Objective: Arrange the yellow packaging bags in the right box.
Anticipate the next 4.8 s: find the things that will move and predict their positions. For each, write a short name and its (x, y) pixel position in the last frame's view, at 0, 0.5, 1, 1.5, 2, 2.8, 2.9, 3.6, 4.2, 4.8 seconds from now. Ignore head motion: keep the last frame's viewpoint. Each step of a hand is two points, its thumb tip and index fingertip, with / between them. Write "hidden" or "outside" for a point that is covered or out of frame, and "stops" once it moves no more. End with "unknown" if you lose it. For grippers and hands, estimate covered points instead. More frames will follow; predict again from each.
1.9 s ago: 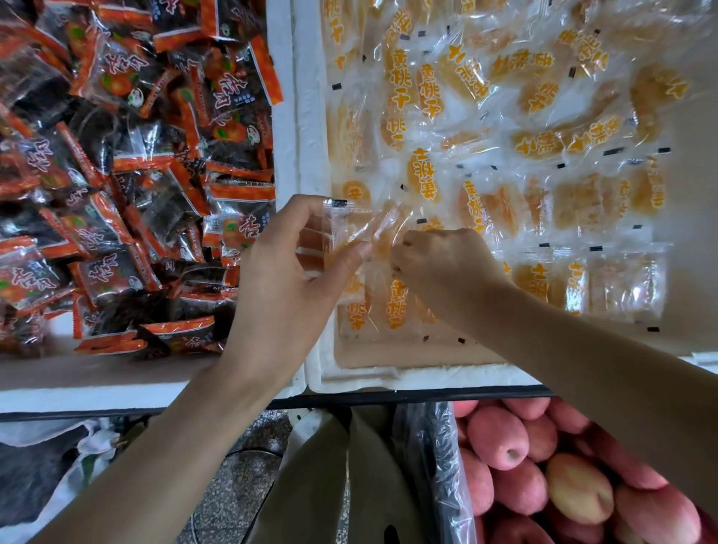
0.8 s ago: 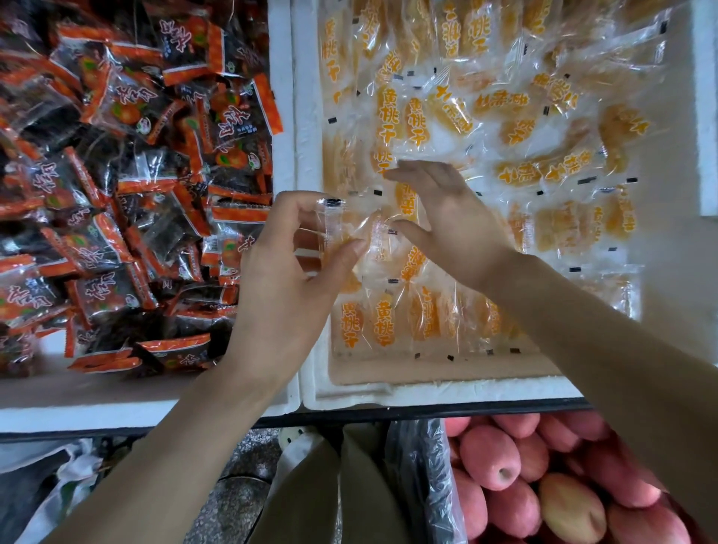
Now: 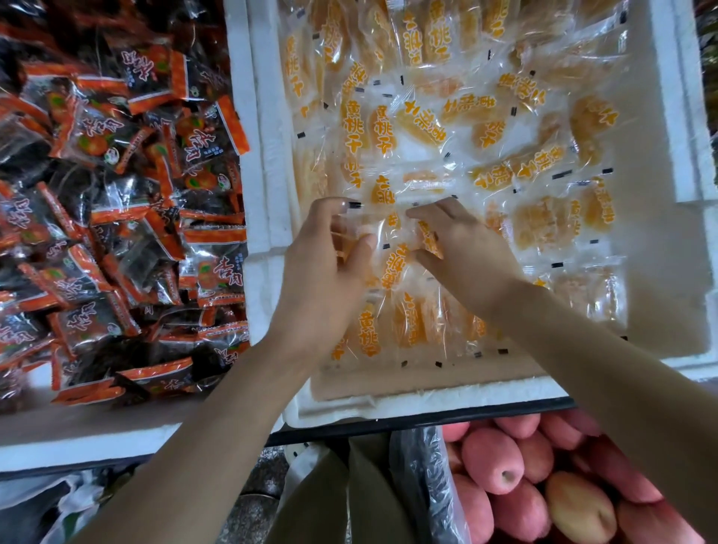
clear packet with yellow print: (359, 232) (350, 229) (354, 229) (330, 208) (329, 210) (318, 217) (316, 219) (326, 227) (334, 258) (300, 259)
clear packet with yellow print: (394, 267) (394, 267) (394, 267) (394, 267) (394, 267) (390, 241) stops
clear packet with yellow print: (384, 193) (384, 193) (384, 193) (412, 181) (419, 226) (420, 237) (420, 239) (427, 234) stops
left hand: (374, 228)/(361, 200) (364, 231)/(361, 236) (381, 218)/(363, 218) (350, 199)/(325, 199) (351, 201)/(326, 201) (345, 212)/(321, 206) (342, 215)/(318, 216) (353, 220)/(329, 227) (364, 253)/(344, 232) (313, 274)/(298, 245)
right hand: (413, 243)/(409, 202) (436, 223)/(460, 187) (381, 264)/(391, 211) (396, 187)/(421, 153) (392, 247)/(412, 213) (393, 197)/(387, 187) (406, 208)/(413, 190) (422, 346)/(406, 290) (340, 302)/(350, 272) (346, 327)/(351, 329)

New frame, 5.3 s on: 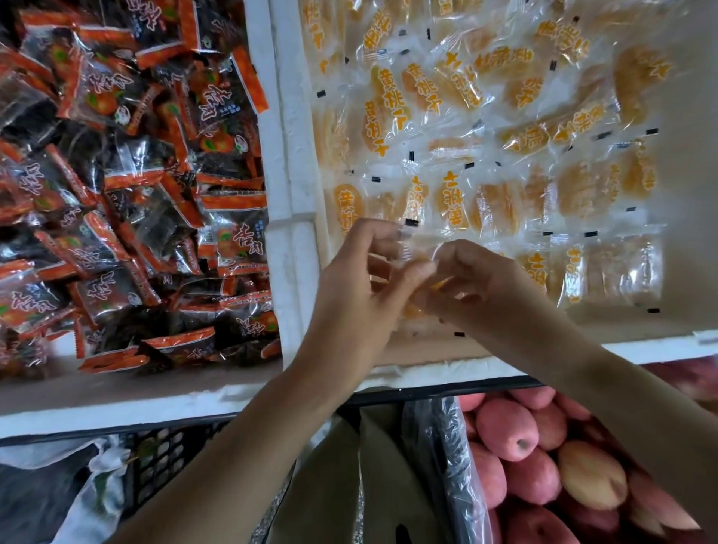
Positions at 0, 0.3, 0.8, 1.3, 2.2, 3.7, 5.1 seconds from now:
clear packet with yellow print: (413, 260) (399, 295) (409, 289) (401, 294) stops
clear packet with yellow print: (458, 78) (458, 78) (458, 78) (458, 77) (431, 286) (445, 285) (445, 285)
left hand: (434, 257)/(415, 239) (390, 286)/(393, 230) (397, 282)/(403, 225) (368, 161)/(372, 65) (391, 195)/(384, 166) (431, 208)/(427, 167) (501, 291)/(508, 243)
right hand: (407, 298)/(422, 278) (419, 293)/(419, 277) (398, 297)/(412, 301) (449, 100)/(468, 45) (429, 266)/(434, 258) (470, 199)/(464, 181) (548, 247)/(532, 228)

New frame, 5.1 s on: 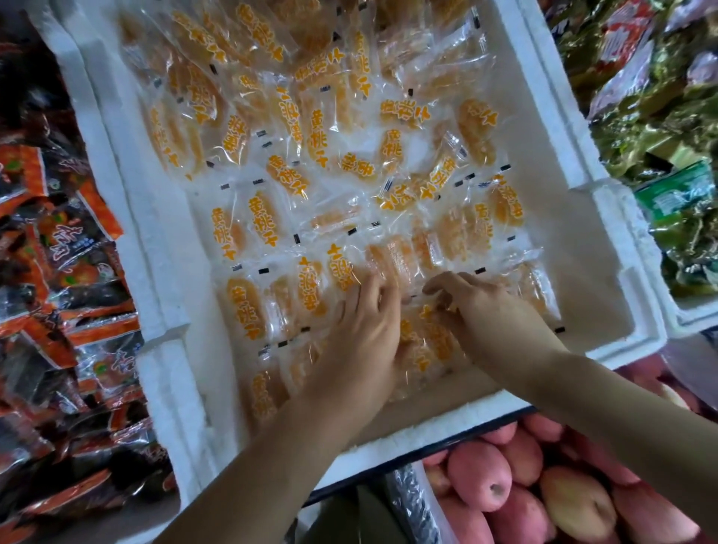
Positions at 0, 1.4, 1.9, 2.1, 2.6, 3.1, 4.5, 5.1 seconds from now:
clear packet with yellow print: (287, 176) (274, 199) (473, 310) (471, 315) (472, 317) (466, 330) stops
clear packet with yellow print: (404, 111) (404, 111) (404, 111) (404, 111) (404, 111) (403, 111) hidden (398, 133)
clear packet with yellow print: (390, 149) (390, 149) (390, 149) (390, 149) (390, 149) (392, 150) (373, 174) (454, 246)
clear packet with yellow print: (332, 218) (332, 218) (332, 218) (332, 218) (332, 218) hidden (297, 201) (390, 242)
left hand: (410, 347)/(403, 299) (326, 184)/(274, 148) (496, 297)/(468, 253) (486, 319)/(472, 261) (485, 309)/(460, 266) (352, 222)/(337, 180) (291, 175)/(294, 179) (434, 258)/(413, 234)
right hand: (438, 296)/(421, 279) (348, 197)/(361, 129) (490, 308)/(502, 248) (486, 315)/(485, 251) (491, 317)/(485, 256) (374, 158)/(385, 119) (352, 195)/(354, 154) (480, 234)/(483, 196)

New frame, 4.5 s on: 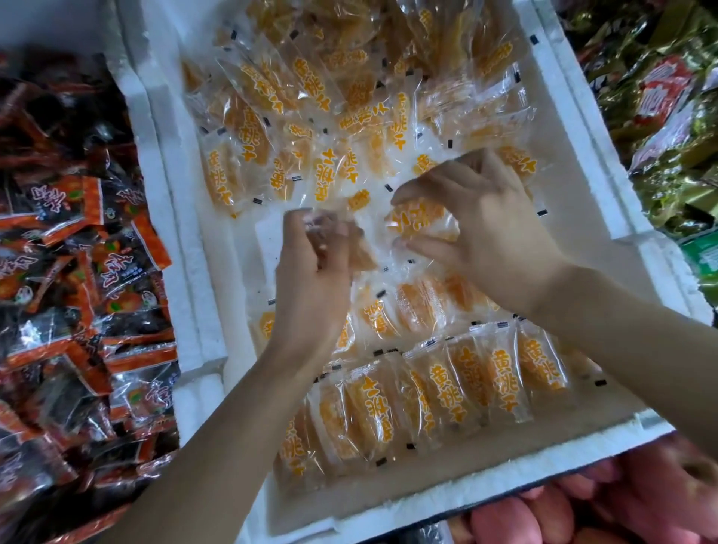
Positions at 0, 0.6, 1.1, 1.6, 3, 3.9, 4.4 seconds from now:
clear packet with yellow print: (415, 216) (509, 298) (593, 340) (596, 347) hidden hidden hidden
clear packet with yellow print: (342, 241) (442, 290) (482, 315) (519, 317) (582, 330) (576, 365) hidden
left hand: (339, 217)/(341, 220) (479, 306)/(458, 281) (504, 330)/(489, 328) (521, 328)/(531, 326) (538, 304)/(543, 311) (510, 387)/(501, 330) (479, 334)/(465, 302)
right hand: (397, 237)/(399, 198) (531, 286)/(530, 247) (593, 319)/(554, 310) (596, 290)/(555, 274) (565, 358)/(575, 309) (544, 315)/(520, 314) (512, 299)/(502, 254)

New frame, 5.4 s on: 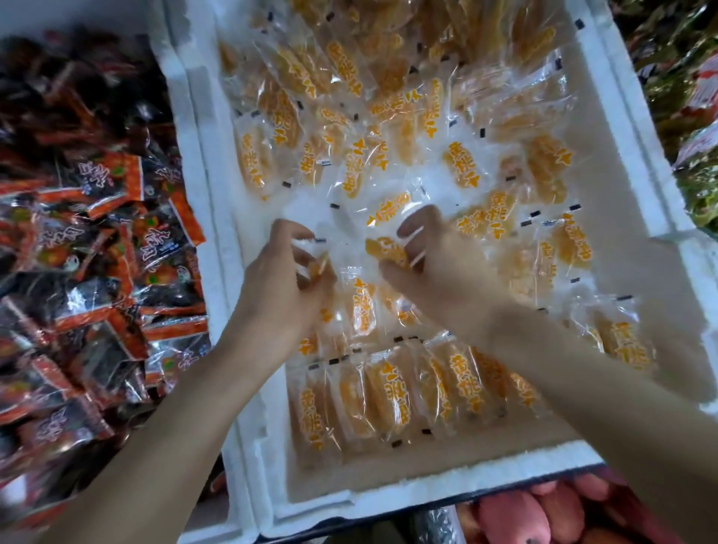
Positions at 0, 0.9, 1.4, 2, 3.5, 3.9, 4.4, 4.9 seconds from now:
clear packet with yellow print: (317, 269) hidden hidden (310, 234) hidden hidden hidden hidden
clear packet with yellow print: (472, 222) (465, 225) (461, 227) (437, 210) (366, 212) (383, 203) (346, 234) (347, 231)
left hand: (335, 263)/(317, 233) (362, 237)/(351, 203) (391, 206)/(378, 195) (319, 220)/(324, 180) (328, 241)/(342, 191) (326, 248)/(338, 199) (360, 237)/(367, 188) (352, 247)/(352, 203)
right hand: (381, 256)/(396, 232) (389, 220)/(400, 164) (463, 239)/(444, 205) (425, 210)/(425, 195) (357, 191)/(354, 151) (366, 210)/(380, 180) (374, 175)/(361, 144) (390, 188)/(384, 160)

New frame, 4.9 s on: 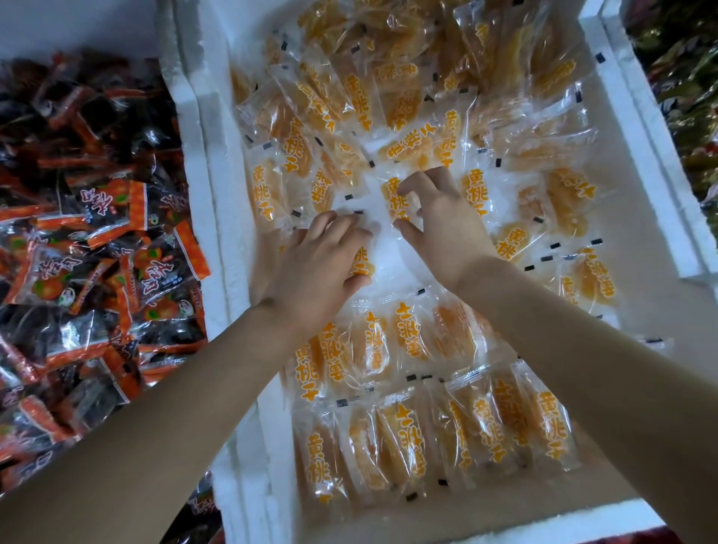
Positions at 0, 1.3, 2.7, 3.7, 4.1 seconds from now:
clear packet with yellow print: (476, 191) (504, 165) (433, 237) (437, 249) hidden
clear packet with yellow print: (360, 262) (382, 254) (400, 259) hidden hidden
left hand: (364, 277)/(365, 232) (382, 285)/(387, 244) (383, 274)/(406, 233) (424, 272)/(438, 233) (470, 246)/(493, 208)
right hand: (405, 218)/(399, 189) (504, 169)/(531, 136) (428, 233)/(441, 196) (479, 226)/(474, 210) (545, 234)/(556, 214)

